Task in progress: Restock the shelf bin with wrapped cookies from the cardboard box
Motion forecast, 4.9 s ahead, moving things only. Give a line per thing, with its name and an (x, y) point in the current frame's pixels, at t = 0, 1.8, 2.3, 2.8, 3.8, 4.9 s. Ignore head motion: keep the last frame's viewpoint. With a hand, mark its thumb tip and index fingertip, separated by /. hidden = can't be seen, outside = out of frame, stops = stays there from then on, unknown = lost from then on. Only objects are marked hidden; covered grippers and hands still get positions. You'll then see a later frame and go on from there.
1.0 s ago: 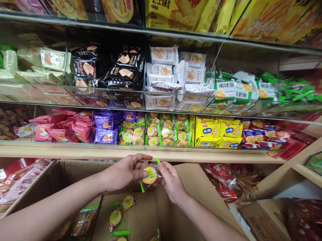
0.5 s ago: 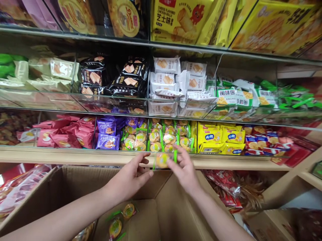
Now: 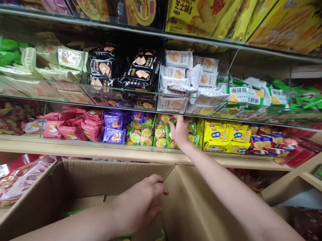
round cookie in green-edged wrapper: hidden hidden hidden (156, 184) (173, 146) (174, 136)

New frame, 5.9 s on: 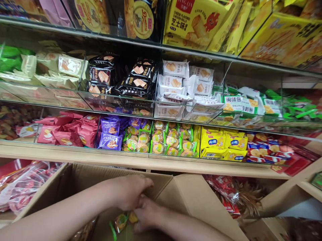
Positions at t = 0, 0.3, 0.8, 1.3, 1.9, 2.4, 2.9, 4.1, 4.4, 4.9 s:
round cookie in green-edged wrapper: (133, 217) (145, 179) (151, 171) (151, 165) (167, 135) (159, 136) (160, 135) (157, 138) stops
right hand: (134, 231)/(125, 208) (146, 193)/(143, 169) (152, 182)/(155, 161) (152, 177)/(158, 161) (169, 138)/(168, 130) (163, 135)/(161, 132) (162, 138)/(162, 132) (170, 125)/(167, 124) (172, 133)/(172, 128) (130, 240)/(122, 226)

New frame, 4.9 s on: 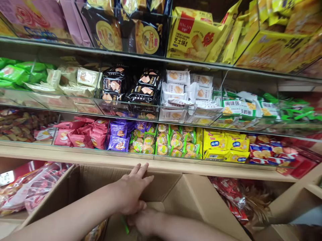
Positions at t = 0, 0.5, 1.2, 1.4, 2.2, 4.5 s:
round cookie in green-edged wrapper: (129, 222) (153, 192) (160, 166) (160, 167) (176, 138) (164, 137)
left hand: (143, 205)/(154, 175) (159, 179)/(165, 165) (167, 167)/(158, 149) (166, 166)/(157, 151) (157, 162)/(163, 151) (165, 194)/(173, 179)
right hand: (137, 238)/(130, 224) (142, 203)/(141, 182) (161, 175)/(164, 158) (161, 176)/(164, 159) (176, 144)/(178, 134) (127, 235)/(132, 223)

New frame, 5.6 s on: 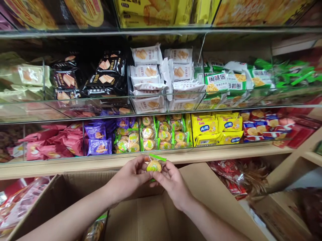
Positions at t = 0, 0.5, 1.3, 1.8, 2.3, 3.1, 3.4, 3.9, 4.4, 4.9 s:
round cookie in green-edged wrapper: (154, 167) (153, 166) (155, 123) (152, 123) (154, 132) (149, 130) (152, 130) hidden hidden hidden
left hand: (159, 172)/(157, 164) (154, 162)/(152, 161) (150, 159)/(150, 141) (149, 160)/(151, 141) (149, 160)/(151, 141) (150, 163)/(150, 142) unknown
right hand: (156, 171)/(156, 163) (152, 176)/(156, 166) (157, 128)/(159, 124) (150, 121)/(150, 124) (157, 124)/(160, 124) (146, 128)/(142, 123) (150, 126)/(145, 126) (152, 151)/(150, 148) outside/(91, 240) (153, 178)/(147, 166)

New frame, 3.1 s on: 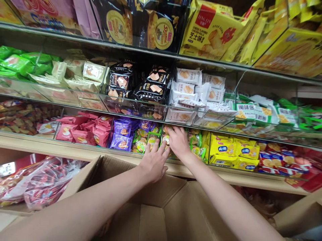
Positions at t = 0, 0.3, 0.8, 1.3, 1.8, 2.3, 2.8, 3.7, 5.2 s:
round cookie in green-edged wrapper: hidden hidden hidden hidden (175, 173) (179, 175) (184, 176) (182, 188) (180, 183)
right hand: (169, 134)/(166, 128) (172, 132)/(166, 132) (175, 156)/(173, 153) outside/(96, 231) (173, 182)/(170, 169) (185, 188)/(186, 174) (192, 179)/(191, 174) (177, 202)/(187, 176) (183, 189)/(183, 172)

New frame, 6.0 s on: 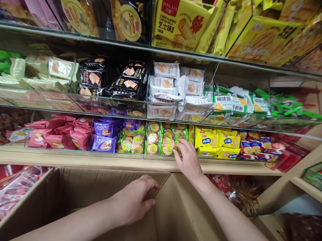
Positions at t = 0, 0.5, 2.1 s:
right hand: (177, 150)/(174, 147) (178, 155)/(175, 148) (154, 215)/(153, 185)

